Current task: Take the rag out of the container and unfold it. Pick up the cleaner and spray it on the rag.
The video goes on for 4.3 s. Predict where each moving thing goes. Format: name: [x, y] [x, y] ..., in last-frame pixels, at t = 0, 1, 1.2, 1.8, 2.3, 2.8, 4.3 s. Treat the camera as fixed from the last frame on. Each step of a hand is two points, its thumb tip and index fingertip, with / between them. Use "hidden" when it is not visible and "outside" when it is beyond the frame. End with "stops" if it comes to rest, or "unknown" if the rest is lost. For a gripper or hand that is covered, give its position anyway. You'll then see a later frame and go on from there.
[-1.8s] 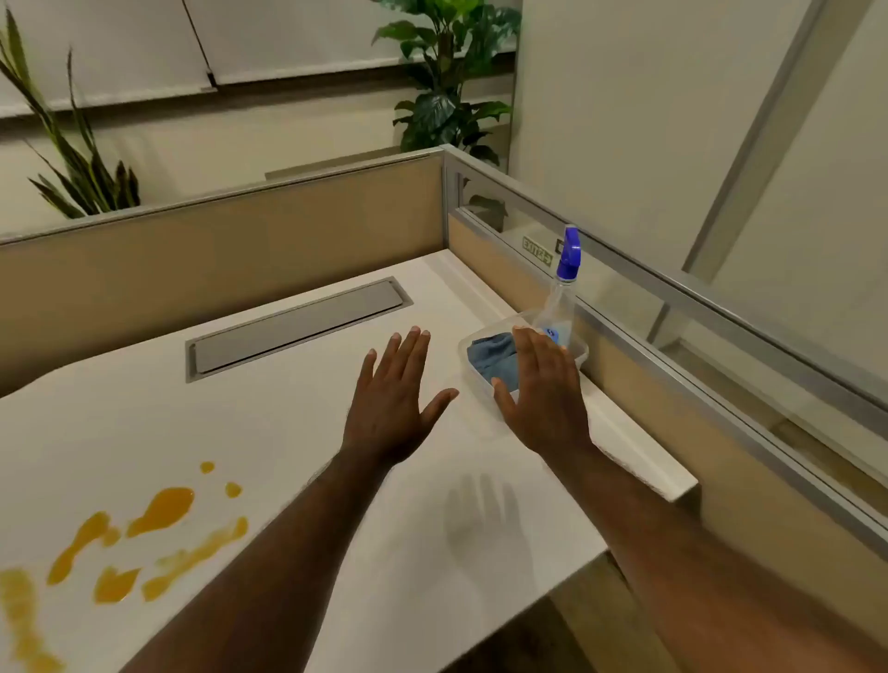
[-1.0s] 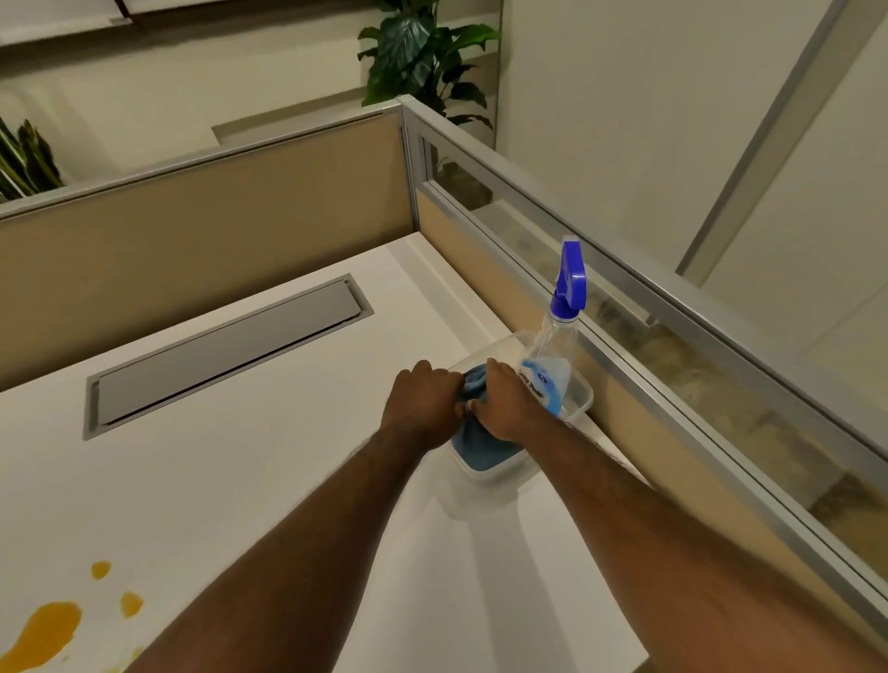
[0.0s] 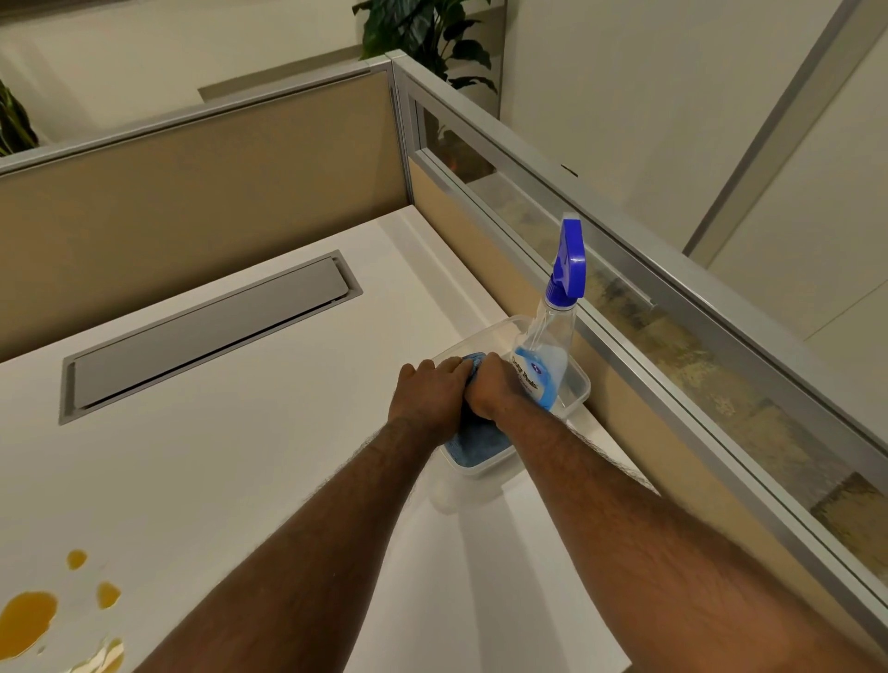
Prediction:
blue rag: [476, 430] [459, 388] [436, 354] [196, 390] [133, 456] [222, 414] [141, 329]
spray bottle with blue nozzle: [551, 327] [551, 327] [551, 327] [551, 327] [551, 327] [551, 327] [363, 418]
left hand: [469, 400]/[473, 362] [436, 352]/[421, 323] [401, 331]/[412, 330] [131, 373]/[184, 359] [109, 419]/[167, 388] [147, 418]/[171, 400] [77, 325]/[99, 297]
right hand: [468, 383]/[481, 372] [457, 341]/[471, 318] [432, 307]/[442, 276] [207, 355]/[213, 363] [128, 457]/[142, 385] [306, 384]/[336, 336] [237, 343]/[276, 330]

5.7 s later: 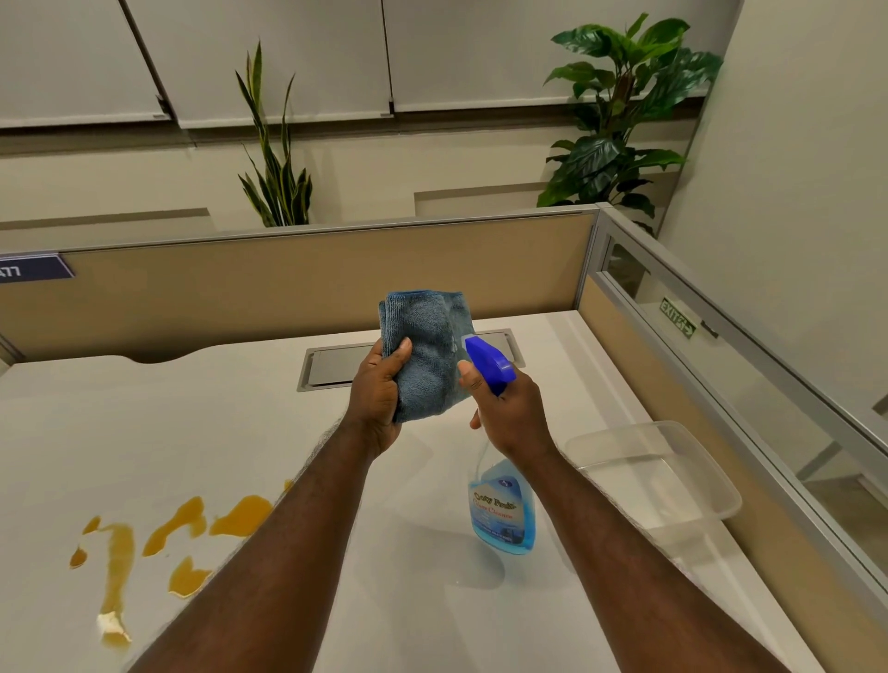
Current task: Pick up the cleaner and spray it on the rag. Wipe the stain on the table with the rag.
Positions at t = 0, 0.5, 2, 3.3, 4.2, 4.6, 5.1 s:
blue rag: [427, 352] [424, 359] [377, 434] [219, 530] [304, 480] [258, 469] [74, 520]
spray bottle with blue nozzle: [499, 461] [511, 460] [504, 492] stops
left hand: [409, 342]/[413, 331] [396, 348]/[405, 339] [332, 425]/[351, 410] outside outside outside outside
right hand: [466, 364]/[471, 378] [502, 374]/[506, 379] [502, 511]/[492, 533] [230, 532]/[237, 512] [271, 526]/[307, 479] [218, 505]/[259, 457] [25, 591]/[39, 544]

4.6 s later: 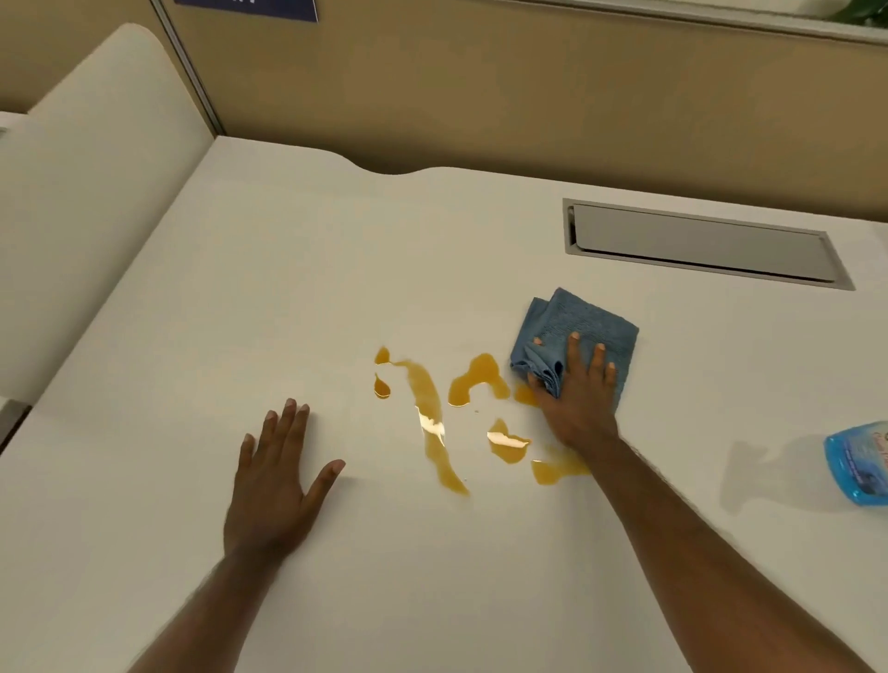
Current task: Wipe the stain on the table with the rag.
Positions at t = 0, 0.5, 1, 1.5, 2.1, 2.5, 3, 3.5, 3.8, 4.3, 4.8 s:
blue rag: [574, 344] [376, 349] [404, 428] [429, 405] [421, 436] [487, 442] [628, 457] [522, 420] [520, 411] [518, 412] [498, 383]
left hand: [332, 460]/[299, 409] [320, 458]/[287, 405] [320, 463]/[288, 409] [321, 473]/[291, 413] [320, 471]/[284, 411] [315, 473]/[279, 414] [327, 472]/[292, 411] stops
right hand: [524, 372]/[569, 330] [345, 411]/[341, 364] [404, 504]/[378, 453] [404, 461]/[412, 406] [413, 510]/[384, 468] [551, 497]/[511, 450] [644, 527]/[659, 479] [468, 453]/[494, 406] [446, 450]/[511, 382] [459, 405]/[547, 379] [446, 374]/[492, 329]

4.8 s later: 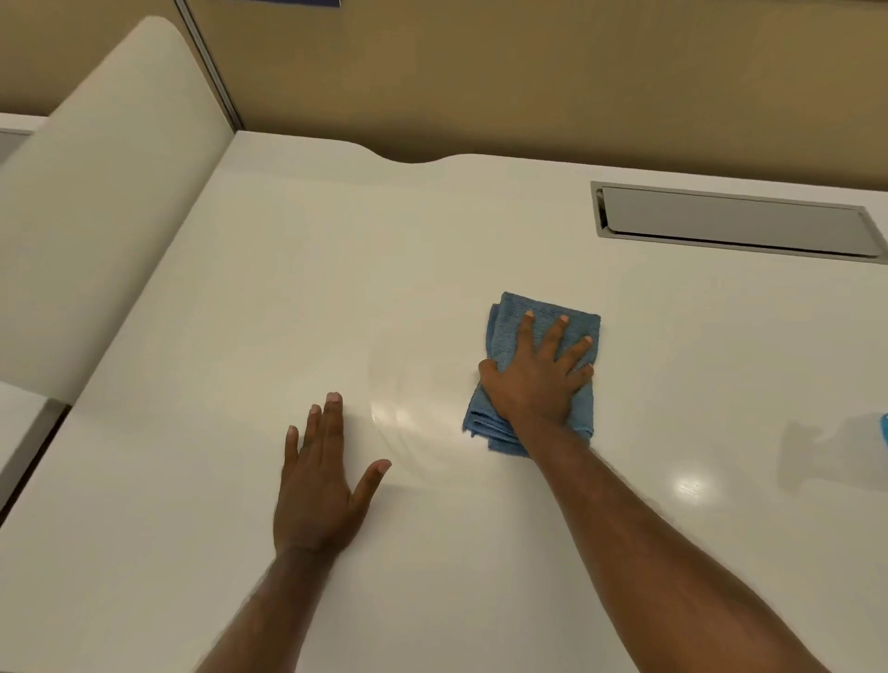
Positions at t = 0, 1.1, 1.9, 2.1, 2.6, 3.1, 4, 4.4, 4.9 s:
blue rag: [537, 368] [680, 364] [643, 473] [608, 464] [469, 445] [457, 448] [692, 499] [735, 512] [648, 483]
left hand: [380, 456]/[333, 398] [379, 455]/[333, 399] [384, 461]/[346, 402] [386, 460]/[348, 401] [370, 459]/[341, 404] [377, 427]/[368, 392] [417, 477]/[397, 428] [430, 486]/[403, 430] [430, 486]/[400, 427]
right hand: [484, 360]/[528, 313] [649, 340]/[686, 322] [584, 442]/[608, 404] [552, 432]/[574, 395] [414, 412]/[427, 373] [475, 455]/[531, 405] [739, 531]/[786, 508] [673, 526]/[747, 468] [590, 497]/[634, 441]

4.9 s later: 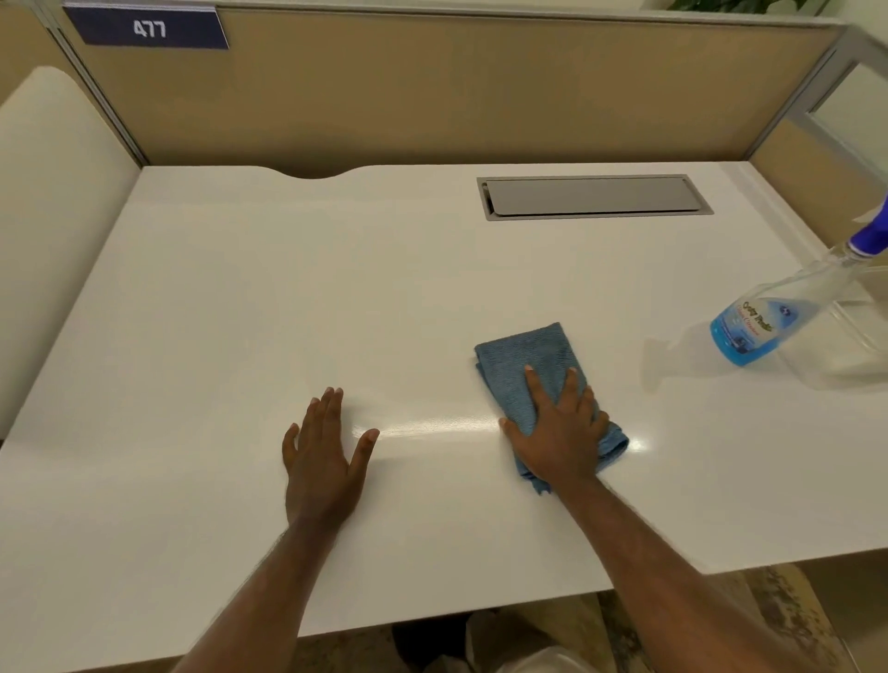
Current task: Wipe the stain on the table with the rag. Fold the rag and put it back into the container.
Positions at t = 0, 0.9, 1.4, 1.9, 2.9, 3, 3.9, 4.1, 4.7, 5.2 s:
blue rag: [545, 401] [601, 411] [795, 443] outside outside outside [883, 303] [873, 305] [887, 302] [887, 302]
spray bottle with blue nozzle: [794, 300] [794, 300] [794, 300] [794, 300] [794, 300] [794, 300] [794, 300] [794, 300] [794, 300] [796, 273]
left hand: [366, 431]/[336, 392] [559, 379]/[570, 379] [776, 406]/[761, 392] [874, 422]/[878, 405] outside outside [866, 310]/[854, 284] [861, 315]/[846, 284] [864, 370]/[851, 344] [782, 378]/[723, 336]
right hand: [504, 422]/[532, 371] [624, 409]/[596, 397] [813, 439]/[786, 403] outside outside outside [878, 337]/[836, 319] [866, 342]/[830, 319] outside/[875, 266] [780, 291]/[793, 272]

